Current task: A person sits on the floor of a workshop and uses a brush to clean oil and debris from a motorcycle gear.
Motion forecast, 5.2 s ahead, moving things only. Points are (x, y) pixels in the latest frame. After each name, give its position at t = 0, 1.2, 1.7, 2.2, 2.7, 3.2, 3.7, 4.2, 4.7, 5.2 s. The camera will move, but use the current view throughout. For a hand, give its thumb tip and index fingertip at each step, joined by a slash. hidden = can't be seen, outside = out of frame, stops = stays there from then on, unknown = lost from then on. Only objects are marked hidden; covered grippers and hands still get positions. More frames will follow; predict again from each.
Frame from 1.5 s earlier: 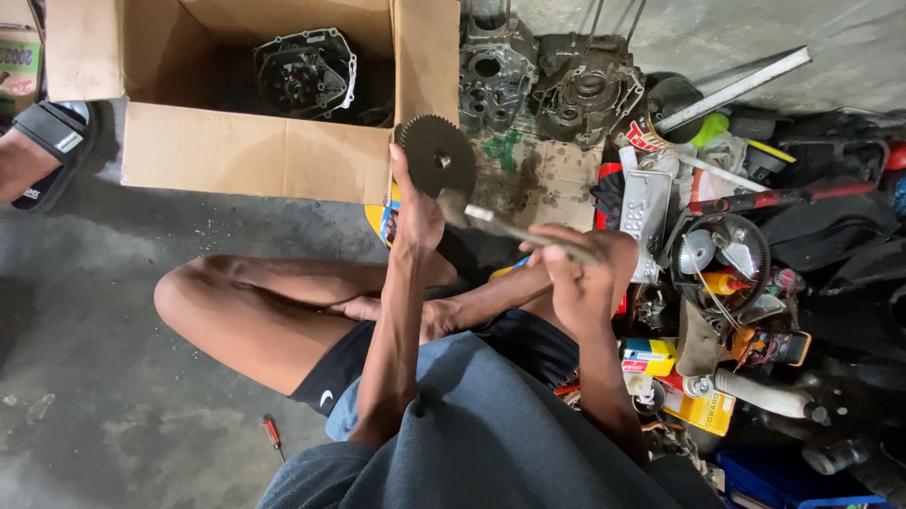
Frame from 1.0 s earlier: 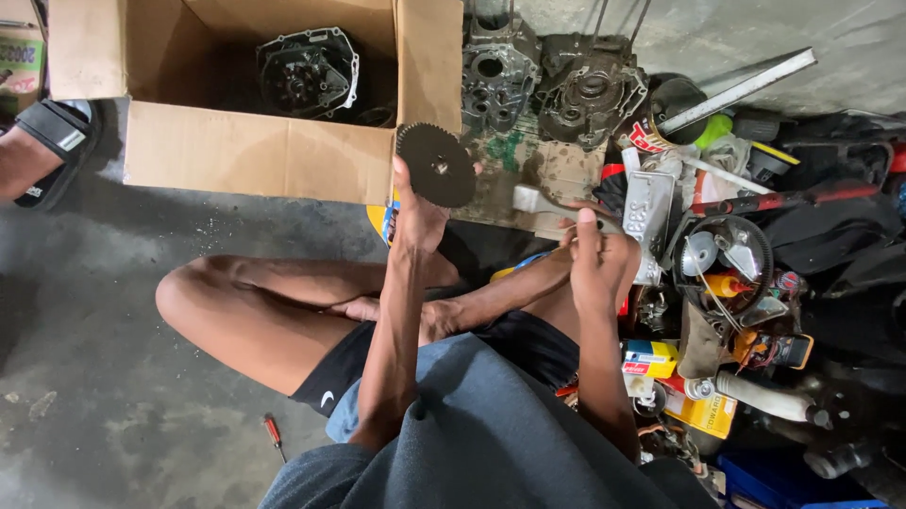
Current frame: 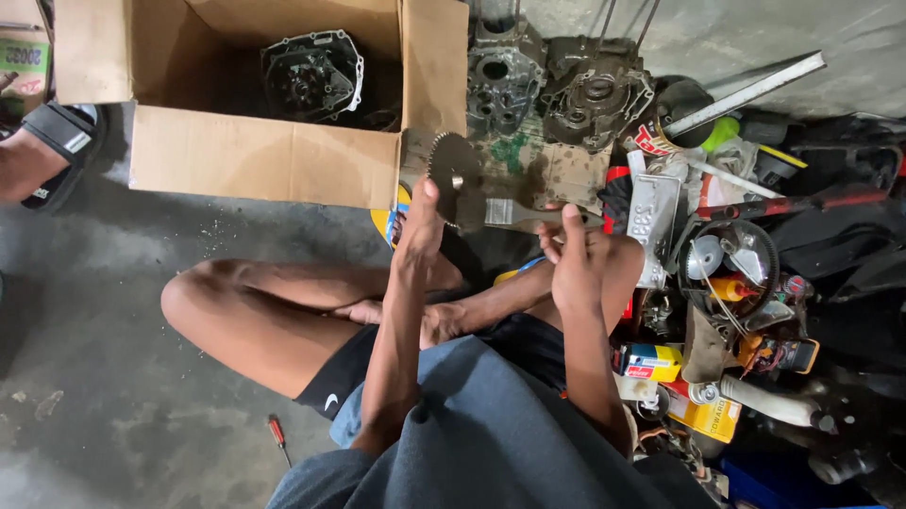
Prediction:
round metal gear: (454, 181) (470, 190) (466, 189) (459, 191) (456, 185) (444, 176) (449, 179) (425, 173) (433, 183) (433, 175)
flat paintbrush: (531, 216) (544, 166) (553, 175) (505, 188) (509, 168) (502, 213) (487, 208) (479, 256) (526, 212) (545, 200)
left hand: (431, 185)/(445, 162) (474, 195)/(469, 170) (480, 200)/(472, 177) (454, 173)/(451, 172) (435, 171)/(443, 168) (420, 159)/(424, 172) (427, 163)/(432, 173) (373, 150)/(428, 143) (388, 150)/(428, 153) (390, 152)/(420, 154)
right hand: (571, 210)/(548, 209) (562, 178)/(549, 161) (567, 190)/(552, 171) (521, 213)/(510, 192) (517, 195)/(510, 172) (517, 234)/(505, 213) (496, 234)/(487, 208) (497, 282)/(487, 259) (565, 211)/(542, 202) (578, 198)/(550, 216)

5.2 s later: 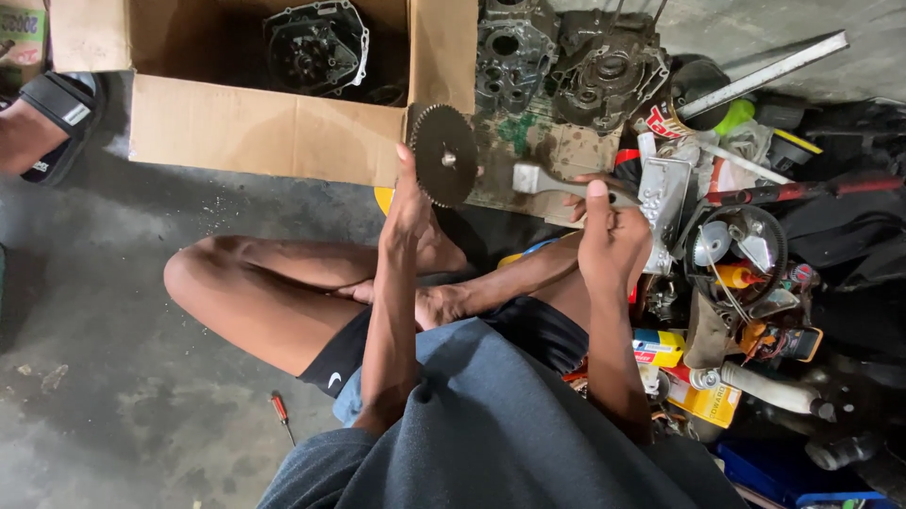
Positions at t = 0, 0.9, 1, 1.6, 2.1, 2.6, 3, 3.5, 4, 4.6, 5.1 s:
round metal gear: (444, 157) (440, 162) (449, 177) (475, 170) (475, 148) (477, 155) (456, 150) (462, 156) (497, 164) (500, 160) (501, 177)
flat paintbrush: (561, 185) (568, 190) (565, 193) (577, 202) (572, 210) (581, 193) (620, 151) (619, 176) (599, 210) (605, 204) (584, 198)
left hand: (401, 132)/(431, 135) (396, 127)/(436, 140) (416, 142)/(428, 166) (463, 182)/(476, 172) (424, 95)/(472, 107) (430, 104)/(477, 111) (393, 100)/(463, 107) (404, 109)/(469, 110) (459, 136)/(495, 133) (458, 129)/(493, 127) (462, 147)/(498, 144)
right hand: (597, 184)/(566, 201) (605, 194)/(585, 193) (600, 196)/(586, 201) (604, 211)/(587, 218) (598, 216)/(581, 223) (620, 205)/(600, 216) (666, 173)/(638, 173) (679, 197)/(649, 186) (656, 211)/(627, 213) (649, 208)/(620, 210) (636, 198)/(605, 198)

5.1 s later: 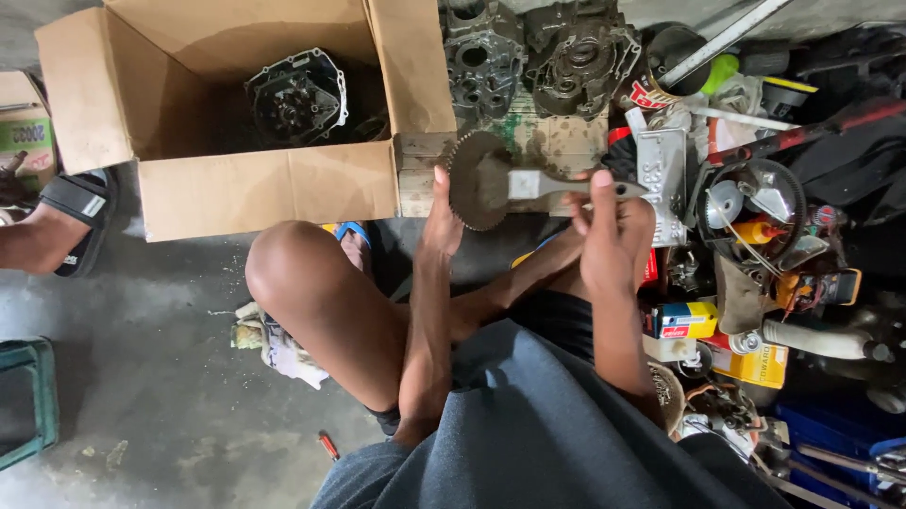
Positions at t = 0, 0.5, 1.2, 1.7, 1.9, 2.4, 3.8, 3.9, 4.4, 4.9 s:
round metal gear: (478, 181) (488, 192) (496, 213) (495, 213) (497, 215) (497, 208) (463, 194) (468, 197) (461, 186) (467, 193)
flat paintbrush: (555, 185) (552, 173) (566, 154) (583, 141) (572, 143) (588, 138) (591, 178) (597, 159) (584, 184) (585, 173)
left hand: (433, 162)/(471, 151) (458, 173)/(469, 165) (502, 205)/(493, 185) (494, 200)/(492, 182) (495, 206)/(493, 186) (495, 203)/(503, 184) (390, 171)/(479, 142) (393, 195)/(478, 157) (389, 169)/(472, 132) (392, 174)/(480, 142)
right hand: (603, 175)/(575, 181) (607, 161)/(576, 168) (617, 120)/(590, 134) (642, 102)/(613, 118) (623, 108)/(596, 126) (649, 103)/(611, 120) (621, 188)/(607, 173) (624, 177)/(610, 159) (608, 191)/(598, 177) (614, 187)/(597, 172)

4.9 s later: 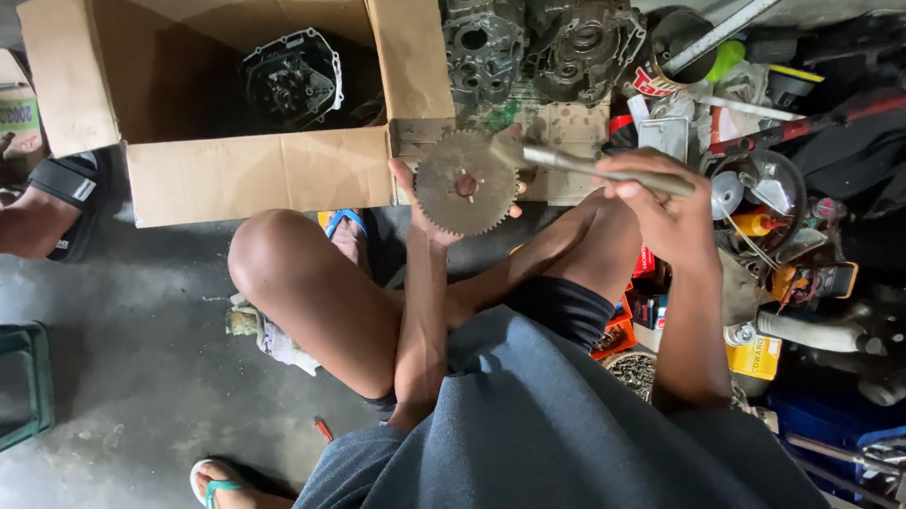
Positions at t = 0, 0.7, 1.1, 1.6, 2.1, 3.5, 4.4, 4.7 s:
flat paintbrush: (587, 165) (599, 180) (580, 147) (594, 136) (591, 130) (603, 172) (619, 154) (592, 174)
left hand: (390, 163)/(480, 131) (387, 162)/(475, 141) (399, 162)/(493, 139) (378, 153)/(471, 124) (385, 153)/(475, 124) (410, 155)/(495, 140) (392, 162)/(483, 130) (397, 155)/(486, 133)
right hand: (617, 180)/(600, 165) (636, 179)/(613, 166) (619, 158)/(598, 145) (636, 151)/(612, 135) (637, 141)/(609, 128) (646, 181)/(622, 169) (658, 173)/(633, 154) (633, 188)/(612, 176)

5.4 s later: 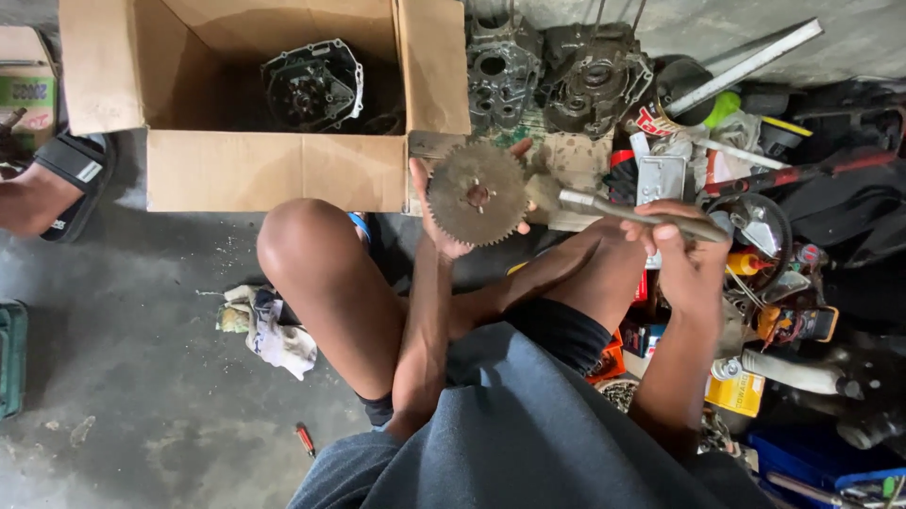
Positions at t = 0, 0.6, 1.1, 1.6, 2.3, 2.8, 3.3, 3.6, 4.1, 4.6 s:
flat paintbrush: (620, 211) (619, 207) (632, 198) (622, 200) (615, 198) (615, 198) (615, 199) (615, 198) (618, 205) (633, 180)
left hand: (413, 162)/(503, 139) (424, 162)/(518, 143) (420, 162)/(511, 140) (421, 161)/(510, 138) (421, 158)/(517, 139) (421, 159)/(509, 137) (422, 159)/(507, 135) (422, 159)/(510, 137) (421, 160)/(512, 138) (432, 165)/(521, 144)
right hand: (663, 221)/(640, 210) (655, 220)/(632, 208) (667, 214)/(646, 200) (656, 214)/(635, 201) (650, 213)/(629, 200) (648, 212)/(628, 201) (647, 212)/(628, 201) (648, 211)/(628, 201) (652, 216)/(631, 207) (683, 173)/(650, 174)

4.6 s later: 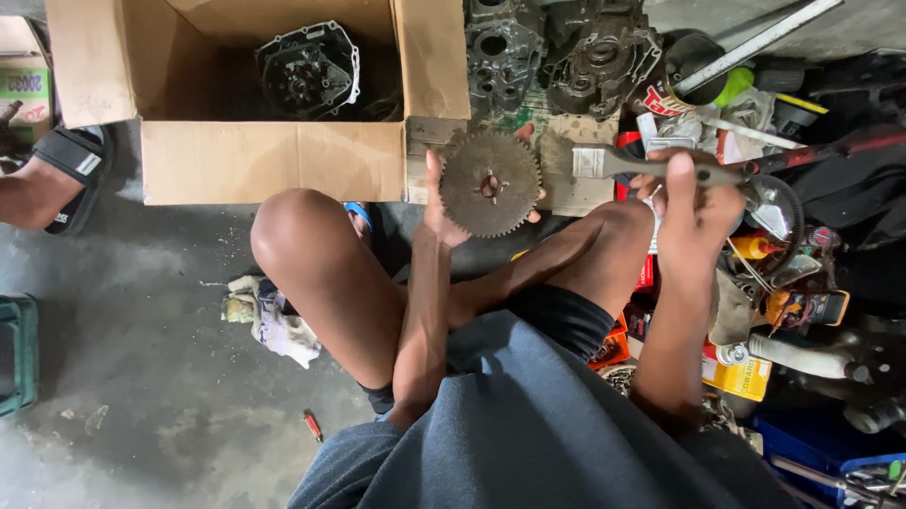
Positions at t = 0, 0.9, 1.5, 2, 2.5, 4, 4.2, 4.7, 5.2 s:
round metal gear: (490, 184) (507, 194) (504, 190) (503, 190) (505, 189) (508, 188) (508, 187) (514, 191) (499, 184)
flat paintbrush: (634, 165) (621, 122) (603, 108) (599, 99) (601, 81) (577, 82) (582, 110) (525, 85) (575, 81)
left hand: (426, 153)/(519, 131) (458, 173)/(528, 143) (454, 166)/(523, 140) (453, 166)/(522, 145) (455, 165)/(511, 162) (463, 164)/(504, 166) (463, 165)/(503, 167) (473, 164)/(512, 168) (452, 158)/(513, 148)
right hand: (685, 158)/(652, 159) (650, 85)/(636, 103) (622, 67)/(612, 95) (623, 53)/(614, 78) (623, 36)/(614, 60) (586, 45)/(585, 61) (589, 79)/(596, 94) (523, 58)/(530, 64) (581, 51)/(586, 74)

